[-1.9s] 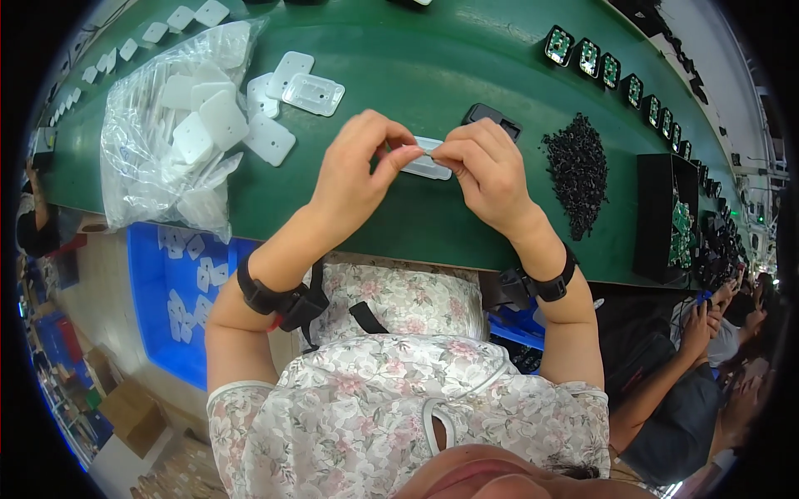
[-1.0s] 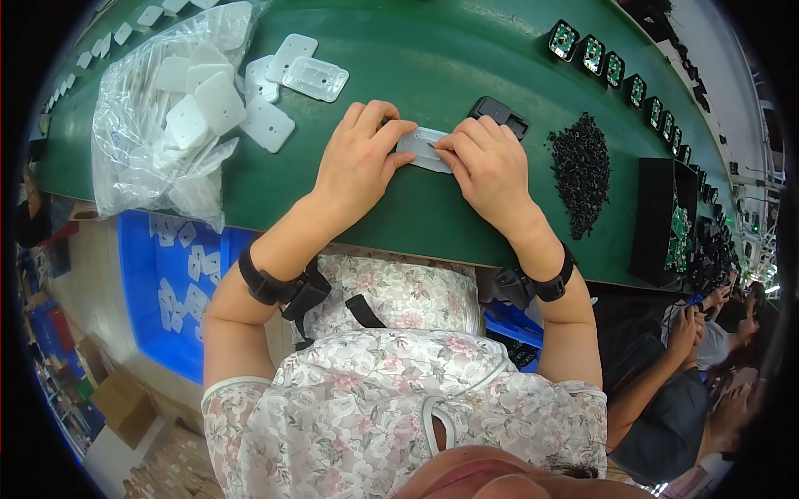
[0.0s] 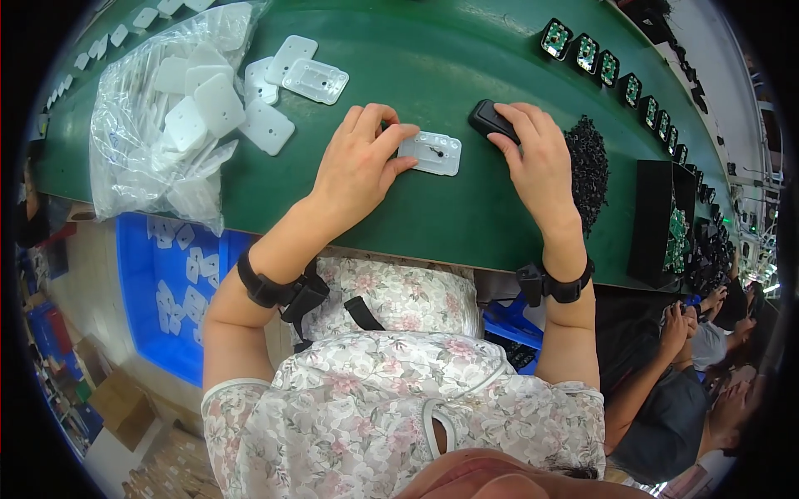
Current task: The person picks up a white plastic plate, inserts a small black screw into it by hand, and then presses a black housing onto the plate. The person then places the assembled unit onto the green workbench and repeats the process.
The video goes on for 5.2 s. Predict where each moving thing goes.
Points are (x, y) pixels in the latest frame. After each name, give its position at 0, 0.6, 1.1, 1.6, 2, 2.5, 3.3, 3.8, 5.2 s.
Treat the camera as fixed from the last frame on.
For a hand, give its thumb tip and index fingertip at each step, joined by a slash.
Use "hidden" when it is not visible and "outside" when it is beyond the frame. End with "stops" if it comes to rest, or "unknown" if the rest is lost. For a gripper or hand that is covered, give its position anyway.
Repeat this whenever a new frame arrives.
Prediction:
white plastic plate: (429, 153) hidden hidden (441, 109) (456, 97) (480, 11) outside stops
black housing: (496, 122) (427, 154) (410, 147) (431, 101) (450, 68) (481, 26) (433, 2) stops
white plastic plate: (315, 80) (315, 80) (315, 80) (315, 80) (315, 80) (330, 87) (395, 90) (461, 85) (464, 99)
small black screw: hidden hidden hidden hidden hidden hidden hidden (534, 92) (456, 103)
left hand: (402, 154)/(410, 128) (369, 163)/(412, 135) (393, 183)/(406, 139) (423, 121)/(413, 112) (447, 123)/(441, 123) (295, 107)/(322, 67) (381, 66)/(374, 69) (433, 77)/(452, 74) (450, 113)/(450, 99)
right hand: (499, 130)/(507, 104) (440, 171)/(439, 143) (427, 167)/(421, 137) (469, 93)/(447, 74) (454, 91)/(463, 56) (472, 7)/(476, 2) (551, 148)/(559, 146) (543, 100)/(544, 102) (470, 109)/(475, 108)

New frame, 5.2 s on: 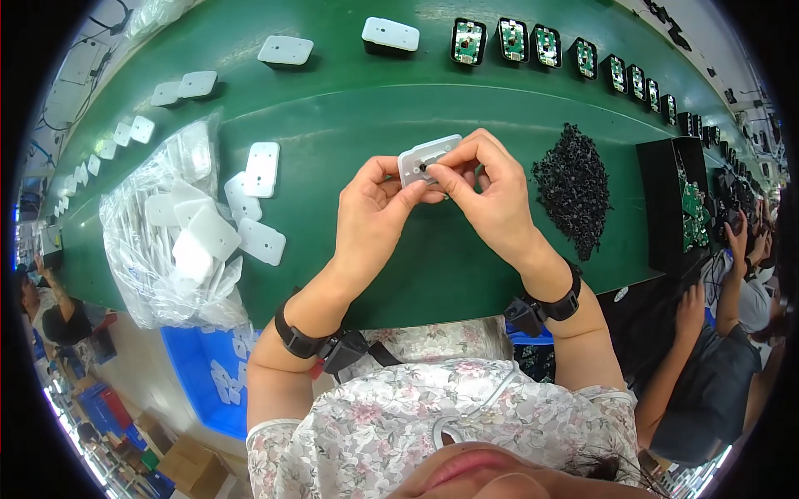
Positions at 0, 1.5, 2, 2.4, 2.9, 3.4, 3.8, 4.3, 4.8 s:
white plastic plate: (429, 162) (356, 164) (371, 157) (372, 196) (378, 190) (385, 185) (392, 183) (438, 18) (434, 18)
small black screw: (423, 167) (350, 157) hidden hidden hidden hidden hidden hidden hidden
black housing: (468, 41) (468, 41) (474, 147) (396, 188) (380, 193) (366, 168) (369, 151) (409, 71) (431, 33)
white plastic plate: (261, 168) (261, 168) (261, 168) (261, 168) (261, 168) (261, 168) (261, 168) (278, 164) (269, 148)
left hand: (420, 181)/(417, 163) (341, 129)/(345, 128) (367, 180)/(345, 140) (340, 209)/(350, 166) (338, 218)/(367, 179) (368, 204)/(358, 170) (383, 214)/(389, 186) (289, 196)/(275, 156) (258, 167)/(260, 144)
right hand: (439, 169)/(444, 166) (435, 8)/outside (494, 152)/(487, 107) (436, 198)/(412, 161) (416, 203)/(384, 175) (396, 186)/(384, 137) (399, 163)/(397, 109) (434, 11)/(431, 3) (422, 3)/(425, 1)

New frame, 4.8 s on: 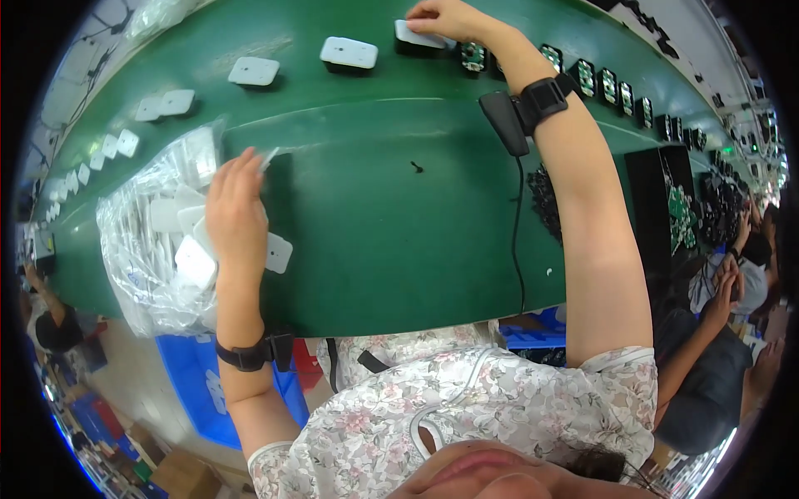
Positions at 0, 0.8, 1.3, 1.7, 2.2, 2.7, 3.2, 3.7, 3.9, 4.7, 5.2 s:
white plastic plate: (421, 34) (379, 37) stops
black housing: (418, 49) (376, 52) stops
white plastic plate: (266, 160) (390, 157) (404, 169) (401, 161) (390, 162) (391, 169) (391, 168) (393, 165) (412, 186) (400, 163) (415, 169)
small black screw: hidden hidden hidden hidden hidden hidden (442, 157) (433, 160) (416, 179) (413, 176) (410, 184)
left hand: (255, 178)/(257, 156) (365, 145)/(374, 125) (391, 158)/(404, 143) (397, 157)/(403, 135) (385, 164)/(389, 134) (382, 169)/(389, 141) (389, 174)/(399, 158) (390, 181)/(405, 162) (400, 184)/(411, 169) (397, 184)/(399, 169) (408, 192)/(409, 183)
right hand: (410, 19)/(413, 16) (516, 163)/(521, 158) (519, 166)/(517, 158) (523, 153)/(527, 147) (531, 158)/(532, 152) (526, 152)/(525, 142) (452, 154)/(449, 141) (438, 161)/(437, 139) (424, 176)/(424, 151) (424, 183)/(432, 175) (426, 182)/(432, 177)

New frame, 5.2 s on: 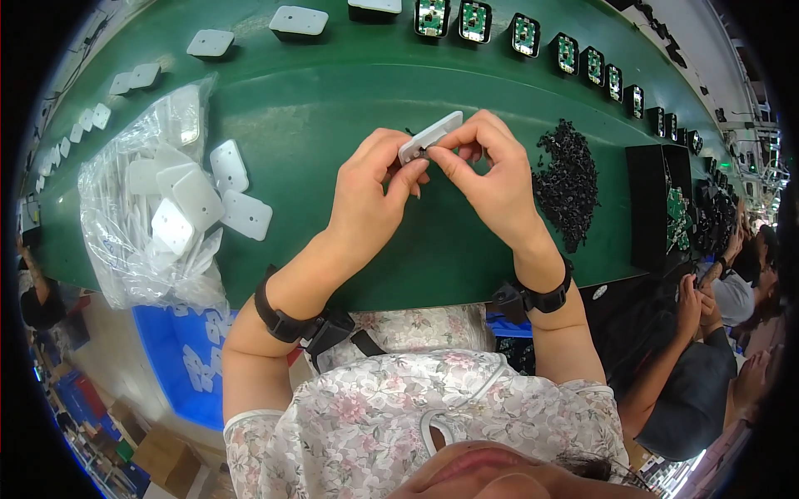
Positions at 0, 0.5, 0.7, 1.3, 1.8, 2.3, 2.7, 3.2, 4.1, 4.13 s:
white plastic plate: (429, 136) (431, 140) (440, 154) (340, 141) (352, 124) (351, 152) hidden hidden outside outside
small black screw: (422, 152) (429, 149) (403, 143) (335, 132) hidden hidden hidden hidden hidden hidden
black housing: (432, 16) (432, 16) (432, 16) (421, 19) (436, 88) (355, 145) (361, 146) (359, 137) outside outside
left hand: (419, 160)/(421, 152) (420, 155)/(419, 158) (425, 164)/(423, 165) (327, 102)/(331, 105) (354, 149)/(338, 109) (315, 153)/(343, 112) (317, 171)/(353, 130) (320, 165)/(348, 121) (307, 214)/(290, 177) (301, 225)/(289, 192)
right hand: (440, 152)/(447, 147) (449, 146)/(465, 116) (441, 163)/(454, 143) outside (458, 88)/(456, 49) (395, 139)/(376, 103) (395, 150)/(369, 115) (389, 137)/(366, 104) outside outside

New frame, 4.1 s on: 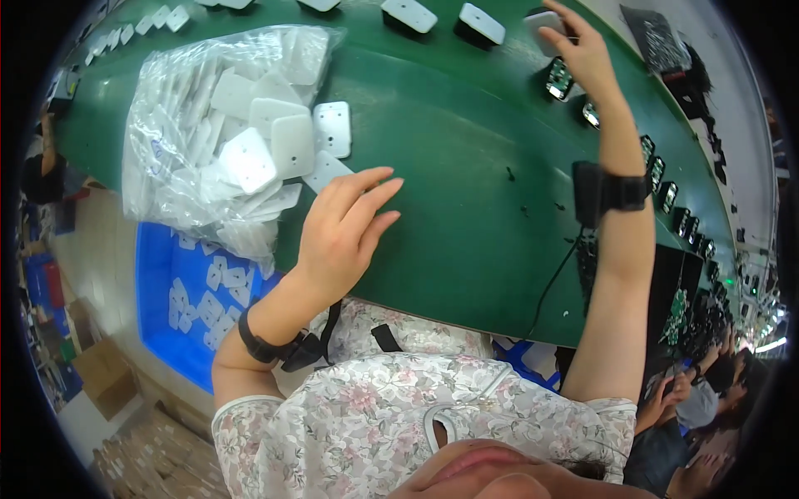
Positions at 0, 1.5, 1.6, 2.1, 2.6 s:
white plastic plate: (546, 30) (566, 43) (566, 43) (566, 43) hidden
black housing: (537, 15) (527, 35) stops
white plastic plate: (332, 128) (481, 128) (496, 123) (509, 177) (513, 174)
small black screw: (511, 173) hidden hidden (533, 187) hidden
left hand: (380, 208)/(385, 174) (470, 116)/(469, 112) (481, 112)/(484, 101) (496, 173)/(505, 161) (502, 179)/(513, 176)
right hand: (535, 27)/(539, 9) (503, 159)/(509, 155) (518, 152)/(519, 147) (548, 179)/(548, 176) (522, 184)/(532, 170)

